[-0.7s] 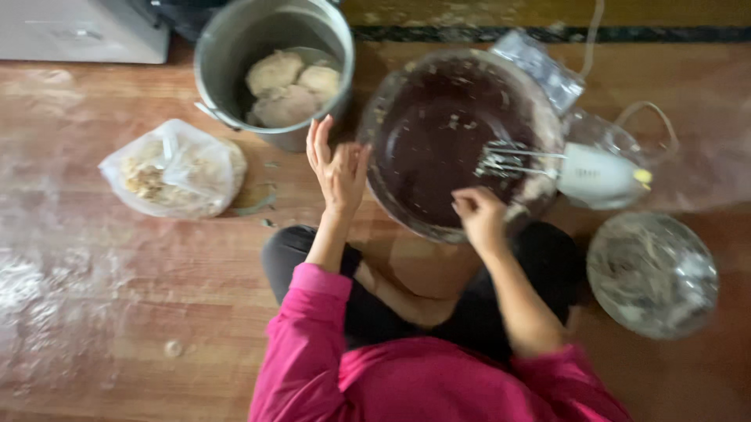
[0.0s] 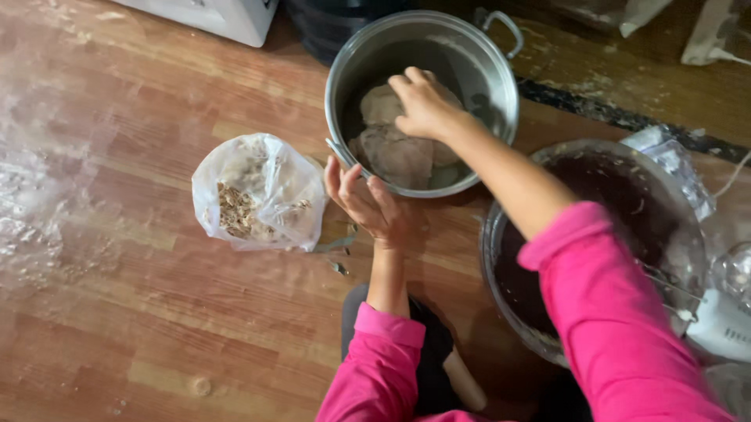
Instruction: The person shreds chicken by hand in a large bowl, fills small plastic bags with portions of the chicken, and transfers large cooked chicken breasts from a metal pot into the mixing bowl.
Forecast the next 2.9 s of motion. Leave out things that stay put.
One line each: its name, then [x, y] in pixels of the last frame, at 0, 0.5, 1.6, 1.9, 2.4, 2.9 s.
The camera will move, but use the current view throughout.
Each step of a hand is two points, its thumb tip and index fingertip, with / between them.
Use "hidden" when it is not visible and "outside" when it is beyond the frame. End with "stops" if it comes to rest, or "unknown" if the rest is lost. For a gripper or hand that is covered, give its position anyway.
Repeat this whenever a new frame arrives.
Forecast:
cooked chicken breast: [385, 103] [394, 90] [575, 169] [525, 224] [506, 246] [506, 246]
cooked chicken breast: [446, 149] [446, 149] [446, 149] [446, 149] [443, 132] [441, 114]
left hand: [369, 179]/[361, 168] [360, 159]/[356, 147] [360, 161]/[357, 151] [362, 159]/[356, 150] [356, 156]/[356, 148] [357, 154]/[356, 146]
right hand: [402, 121]/[395, 83] [380, 109]/[371, 82] [589, 160]/[569, 129] [529, 242]/[528, 222] [420, 147]/[412, 122] [415, 164]/[413, 133]

